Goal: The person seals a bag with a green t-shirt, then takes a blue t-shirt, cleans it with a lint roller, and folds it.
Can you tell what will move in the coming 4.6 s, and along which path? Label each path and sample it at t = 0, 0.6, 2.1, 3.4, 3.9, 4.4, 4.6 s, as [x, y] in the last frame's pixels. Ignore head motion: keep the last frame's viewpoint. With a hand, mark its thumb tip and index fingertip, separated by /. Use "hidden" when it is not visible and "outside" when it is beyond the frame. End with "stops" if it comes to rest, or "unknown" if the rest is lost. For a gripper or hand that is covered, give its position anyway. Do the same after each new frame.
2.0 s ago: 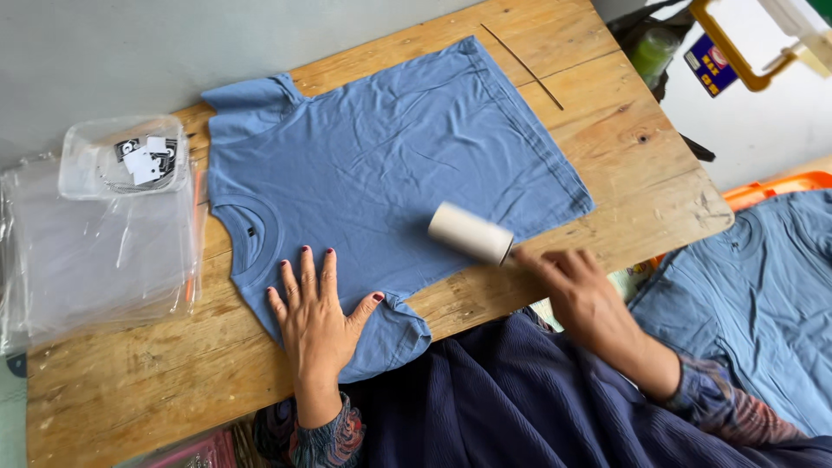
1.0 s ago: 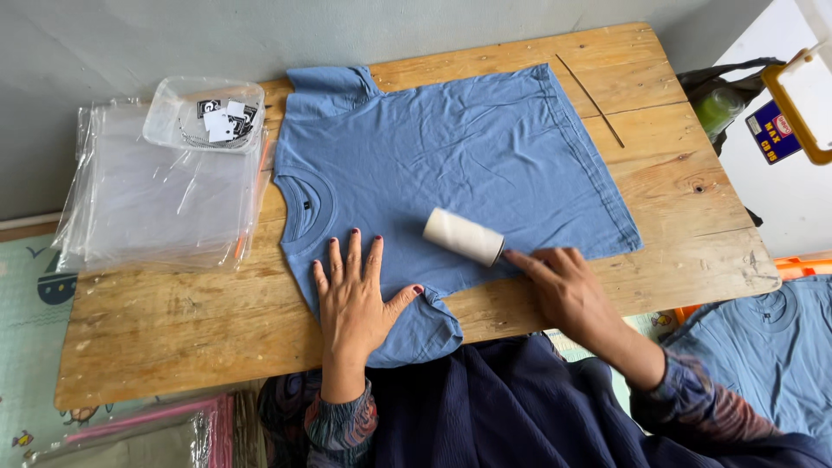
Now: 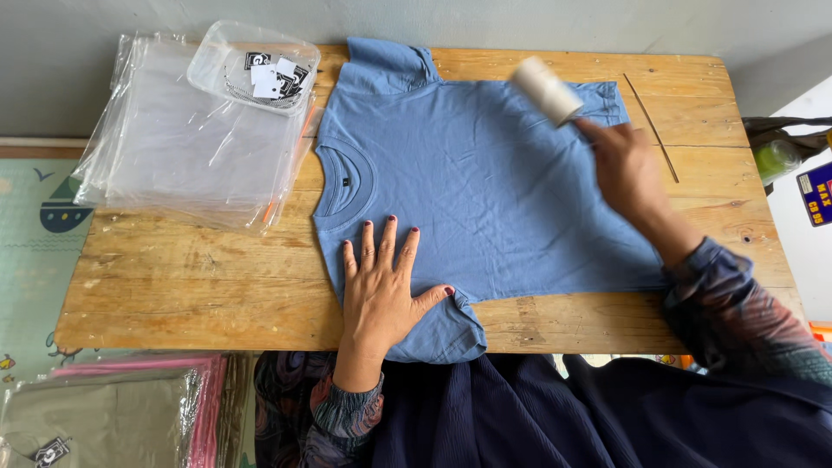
white lint roller: [547, 94] [438, 137] [392, 161] [390, 309] [407, 219] [377, 237] [420, 346]
left hand: [452, 290]/[414, 231] [450, 292]/[414, 233] [258, 122]/[306, 102] [324, 174]/[383, 188] [394, 140]/[420, 137] [339, 135]/[382, 130] [331, 133]/[380, 124]
right hand: [596, 147]/[579, 121] [507, 168]/[480, 152] [469, 192]/[436, 172] [460, 274]/[426, 280] [485, 221]/[451, 215] [453, 236]/[423, 234] [485, 286]/[445, 304]

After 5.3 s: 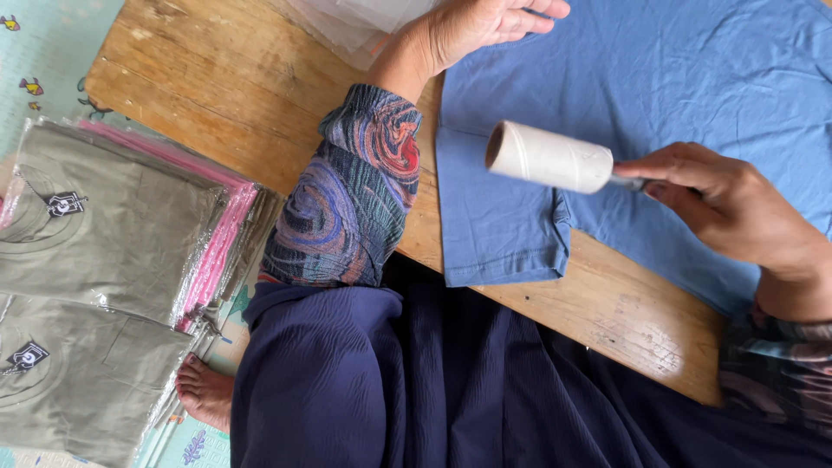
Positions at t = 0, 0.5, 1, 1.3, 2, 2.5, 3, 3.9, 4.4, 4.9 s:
white lint roller: [553, 159] [538, 148] [495, 142] [496, 333] [740, 111] [651, 257] [817, 196] outside outside outside
left hand: outside/[569, 11] outside/[569, 13] outside outside [519, 239]/[516, 143] [516, 297]/[517, 173] [547, 286]/[546, 183] [534, 280]/[539, 181] [550, 285]/[542, 171] [556, 292]/[556, 182]
right hand: [654, 192]/[619, 167] [634, 188]/[600, 166] [586, 193]/[553, 170] [659, 298]/[565, 303] [789, 207]/[773, 170] [707, 349]/[704, 313] [823, 299]/[823, 262] outside [826, 399]/outside outside

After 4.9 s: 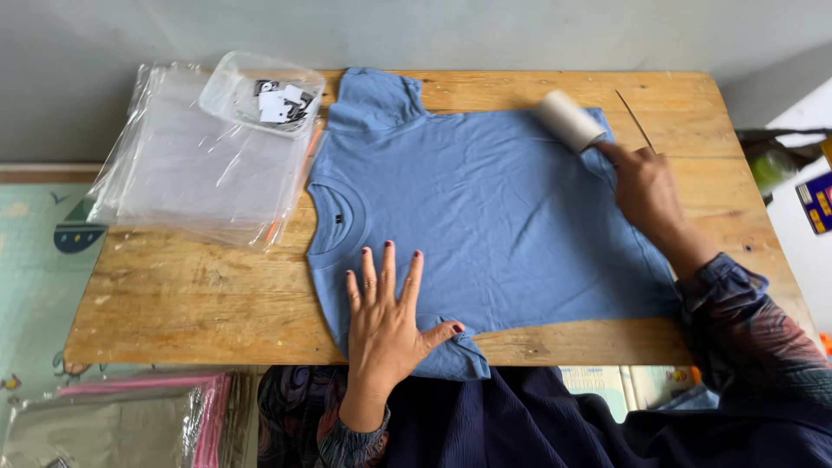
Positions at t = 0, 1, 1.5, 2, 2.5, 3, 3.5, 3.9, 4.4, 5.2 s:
white lint roller: [572, 122] [347, 146] [340, 204] [452, 125] [451, 156] [400, 158] [385, 204] [403, 149] [435, 165] [542, 110]
blue t-shirt: [484, 221] [484, 221] [484, 221] [499, 240] [534, 259] [534, 259] [534, 259] [534, 259] [534, 259] [510, 241]
left hand: [461, 328]/[417, 252] [451, 325]/[413, 253] [455, 329]/[423, 272] [486, 362]/[449, 310] [440, 259]/[402, 218] [432, 260]/[398, 225] [423, 252]/[402, 245] [431, 260]/[406, 237] [427, 259]/[403, 238] [434, 191]/[377, 183]
right hand: [624, 163]/[600, 142] [419, 153]/[384, 147] [411, 206]/[379, 208] [506, 147]/[484, 138] [517, 178]/[492, 168] [464, 162]/[438, 156] [453, 198]/[422, 197] [473, 152]/[444, 147] [501, 175]/[474, 169] [590, 143]/[572, 130]

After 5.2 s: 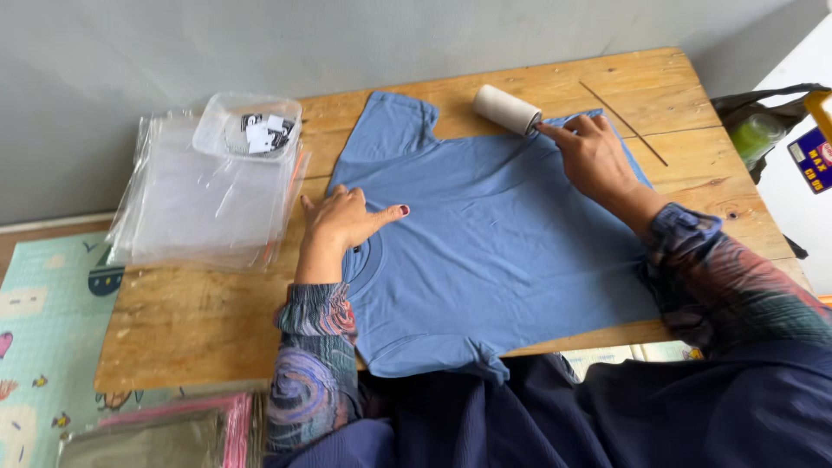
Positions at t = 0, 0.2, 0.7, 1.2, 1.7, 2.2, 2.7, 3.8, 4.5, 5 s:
white lint roller: [508, 112] [488, 175] [512, 155] [453, 167] [503, 189] [492, 272] [544, 250] [672, 270] [547, 83] [568, 49]
blue t-shirt: [494, 241] [473, 226] [470, 226] [470, 226] [470, 226] [470, 226] [470, 226] [470, 226] [487, 229] [499, 216]
left hand: [407, 203]/[360, 202] [399, 198]/[342, 187] [403, 211]/[365, 178] [408, 229]/[370, 183] [406, 227]/[370, 182] [432, 285]/[388, 236] [439, 308]/[396, 262] [432, 307]/[392, 263] [358, 133]/[343, 117] [368, 71]/[345, 70]
right hand: [560, 137]/[539, 127] [554, 195]/[532, 186] [576, 186]/[552, 171] [521, 184]/[495, 179] [570, 219]/[545, 202] [571, 306]/[542, 291] [616, 305]/[589, 284] [719, 344]/[704, 308] [577, 119]/[586, 115] [605, 98]/[618, 81]

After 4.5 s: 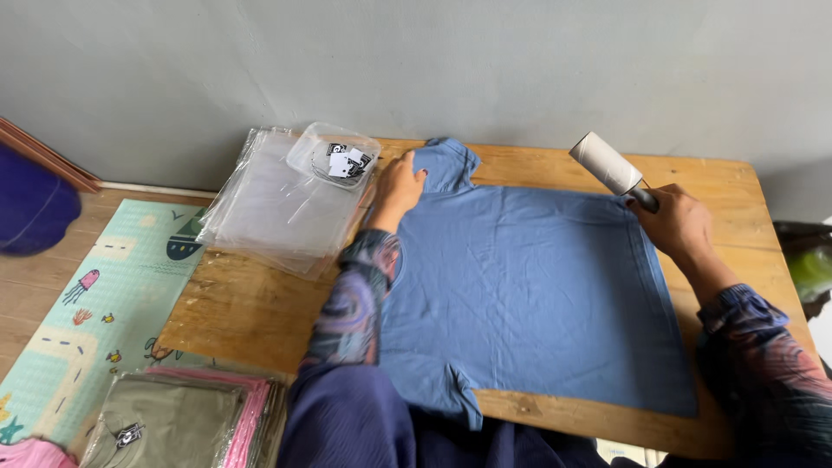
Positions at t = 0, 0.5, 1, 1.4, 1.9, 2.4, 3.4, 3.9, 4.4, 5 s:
white lint roller: [608, 165] [636, 139] [639, 219] [642, 295] [569, 356] [615, 366] [566, 310] [596, 229] [517, 205] [424, 235]
blue t-shirt: [520, 286] [534, 277] [477, 150] [516, 263] [522, 277] stops
left hand: [422, 172]/[413, 155] [444, 122]/[424, 118] [266, 193]/[301, 169] [377, 383]/[391, 371] [455, 331]/[436, 277] [454, 336]/[427, 286] [440, 327]/[421, 290] [445, 334]/[422, 291] [447, 337]/[417, 284] [439, 337]/[405, 278]
right hand: [630, 205]/[641, 203] [663, 191]/[680, 178] [737, 204]/[771, 193] [666, 348]/[684, 337] [625, 430]/[617, 392] [676, 443]/[665, 418] [631, 370]/[614, 349] [646, 291]/[628, 272] [566, 245]/[556, 236] [476, 235]/[464, 233]

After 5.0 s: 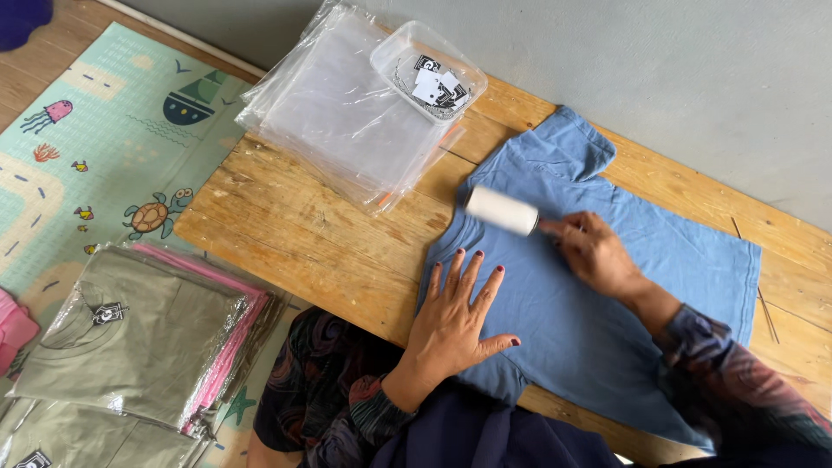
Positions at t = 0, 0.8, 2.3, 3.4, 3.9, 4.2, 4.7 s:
white lint roller: [504, 212] [539, 138] [459, 355] [562, 381] [611, 176] [549, 181] [559, 136]
left hand: [520, 340]/[501, 267] [499, 319]/[484, 252] [548, 161]/[523, 138] [520, 313]/[492, 259] [530, 336]/[491, 277] [527, 332]/[491, 274] [532, 321]/[488, 266]
right hand: [564, 233]/[552, 226] [579, 190]/[572, 164] [544, 363]/[516, 349] [641, 415]/[618, 395] [640, 232]/[633, 212] [601, 213]/[584, 198] [592, 179]/[576, 153]

